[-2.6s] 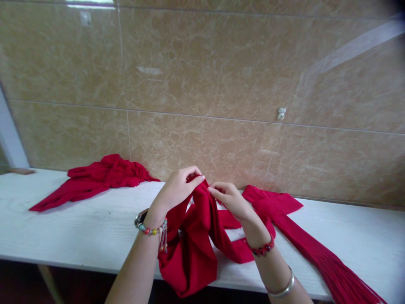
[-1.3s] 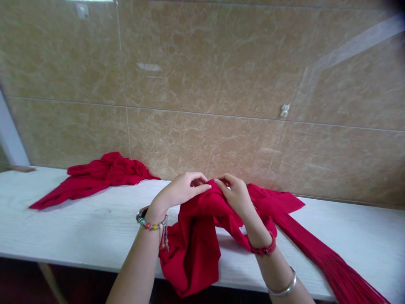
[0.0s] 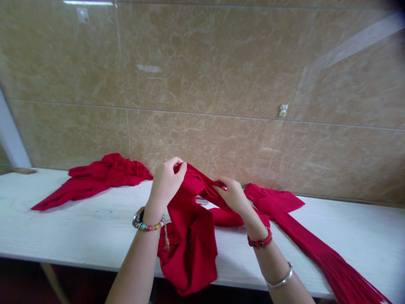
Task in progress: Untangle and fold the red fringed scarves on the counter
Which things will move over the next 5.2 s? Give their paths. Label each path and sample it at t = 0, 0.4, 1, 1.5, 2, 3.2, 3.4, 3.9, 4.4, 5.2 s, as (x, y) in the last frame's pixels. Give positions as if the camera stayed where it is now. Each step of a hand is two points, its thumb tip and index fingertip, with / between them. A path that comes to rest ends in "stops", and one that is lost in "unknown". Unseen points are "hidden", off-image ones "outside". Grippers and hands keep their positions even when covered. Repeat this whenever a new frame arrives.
red fringed scarf: (193, 228) (197, 229) (193, 230) (190, 232) (196, 233) (193, 224) (193, 225) (193, 227) (187, 215) (199, 229)
left hand: (187, 166)/(188, 172) (214, 188)/(214, 187) (200, 169)/(200, 178) (169, 160)/(172, 166) (201, 165)/(200, 170) (172, 157)/(174, 165) (185, 168)/(187, 172) (201, 167)/(200, 177) (148, 148)/(149, 159) (214, 186)/(213, 181)
right hand: (214, 186)/(210, 186) (216, 179)/(217, 188) (202, 202)/(196, 189) (220, 217)/(215, 220) (204, 199)/(200, 192) (222, 177)/(219, 181) (219, 178)/(219, 183) (213, 186)/(211, 187) (233, 188)/(220, 181) (222, 179)/(225, 189)

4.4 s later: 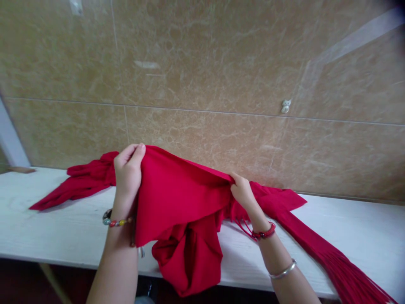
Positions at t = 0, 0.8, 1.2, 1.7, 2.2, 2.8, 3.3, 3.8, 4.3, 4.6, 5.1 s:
red fringed scarf: (187, 215) (199, 229) (201, 229) (202, 228) (202, 229) (202, 232) (203, 227) (200, 226) (199, 233) stops
left hand: (145, 146)/(147, 157) (215, 185)/(214, 180) (217, 184)/(217, 181) (204, 172)/(209, 176) (203, 177)/(206, 180) (214, 176)/(214, 181) (201, 170)/(198, 171) (189, 159)/(190, 167) (215, 185)/(216, 176) (209, 172)/(211, 179) (206, 178)/(211, 181)
right hand: (234, 187)/(221, 179) (223, 178)/(226, 188) (230, 171)/(238, 186) (228, 174)/(233, 185) (224, 175)/(223, 183) (217, 178)/(213, 180) (225, 177)/(224, 180) (223, 180)/(220, 183) (220, 180)/(214, 181) (219, 183)/(213, 182) (226, 176)/(221, 175)

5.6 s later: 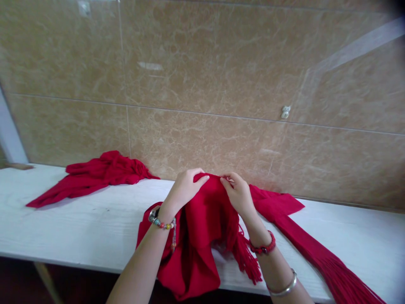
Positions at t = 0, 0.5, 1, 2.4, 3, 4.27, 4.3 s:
red fringed scarf: (198, 232) (192, 230) (198, 226) (188, 235) (185, 224) (190, 235) (190, 235)
left hand: (207, 176)/(206, 178) (185, 159)/(188, 165) (202, 173)/(201, 178) (201, 169)/(202, 176) (161, 151)/(166, 154) (206, 181)/(206, 171) (206, 183)/(207, 171)
right hand: (221, 179)/(217, 180) (220, 185)/(223, 192) (242, 169)/(242, 179) (198, 205)/(194, 198) (207, 189)/(207, 189) (210, 188)/(209, 183) (210, 188)/(210, 183)

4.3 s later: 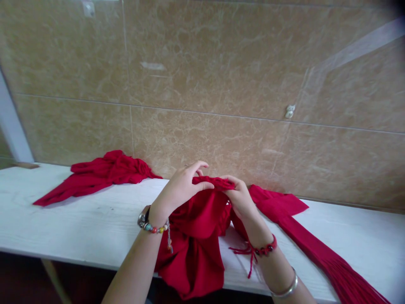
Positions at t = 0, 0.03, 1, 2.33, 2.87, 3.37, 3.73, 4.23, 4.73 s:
red fringed scarf: (195, 235) (195, 235) (196, 230) (197, 224) (198, 239) (196, 239) (194, 240) (185, 244) (188, 235)
left hand: (211, 181)/(210, 171) (211, 183)/(211, 170) (188, 157)/(188, 161) (189, 170)/(189, 173) (212, 192)/(215, 183) (201, 176)/(195, 178) (190, 188)/(196, 182) (164, 178)/(155, 176) (175, 186)/(173, 182)
right hand: (214, 187)/(214, 183) (215, 188)/(214, 183) (209, 194)/(207, 195) (226, 183)/(230, 169) (224, 191)/(224, 168) (215, 200)/(212, 182) (196, 183)/(195, 169) (163, 188)/(167, 166) (197, 190)/(193, 177)

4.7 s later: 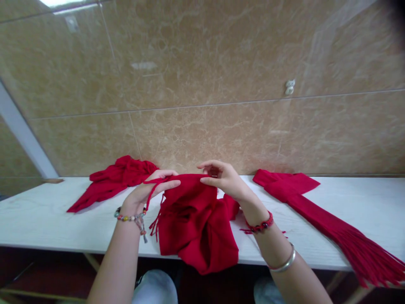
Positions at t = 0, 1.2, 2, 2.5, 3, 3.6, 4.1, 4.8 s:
red fringed scarf: (197, 221) (203, 209) (204, 215) (207, 216) (209, 216) (207, 209) (209, 206) (216, 215)
left hand: (179, 180)/(178, 177) (176, 156)/(178, 159) (196, 163)/(195, 166) (208, 167)/(208, 164) (212, 166)/(214, 167) (190, 151)/(192, 156) (168, 147)/(172, 153) (205, 174)/(203, 164)
right hand: (200, 181)/(195, 170) (225, 174)/(225, 178) (211, 180)/(211, 183) (224, 168)/(215, 163) (220, 168)/(221, 171) (220, 157)/(220, 156) (236, 172)/(228, 171) (225, 163)/(223, 163)

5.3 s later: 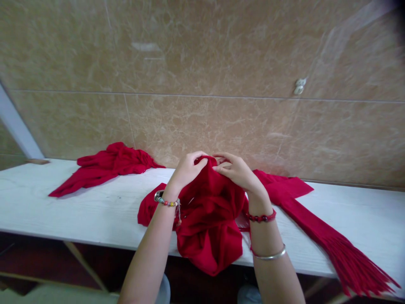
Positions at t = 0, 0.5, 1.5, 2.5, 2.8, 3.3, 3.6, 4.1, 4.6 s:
red fringed scarf: (208, 213) (205, 210) (209, 213) (203, 186) (204, 200) (204, 197) (198, 193) (204, 208) (195, 196)
left hand: (206, 159)/(212, 161) (189, 147)/(192, 152) (214, 171)/(214, 159) (158, 133)/(162, 137) (188, 152)/(190, 157) (194, 154)/(195, 159) (150, 143)/(153, 145) (211, 171)/(210, 172) (158, 149)/(161, 145)
right hand: (213, 167)/(212, 158) (228, 167)/(221, 168) (220, 155)/(222, 153) (245, 165)/(237, 158) (241, 176)/(234, 171) (217, 166)/(213, 169) (239, 170)/(229, 170) (220, 172)/(221, 174) (224, 177)/(227, 178)

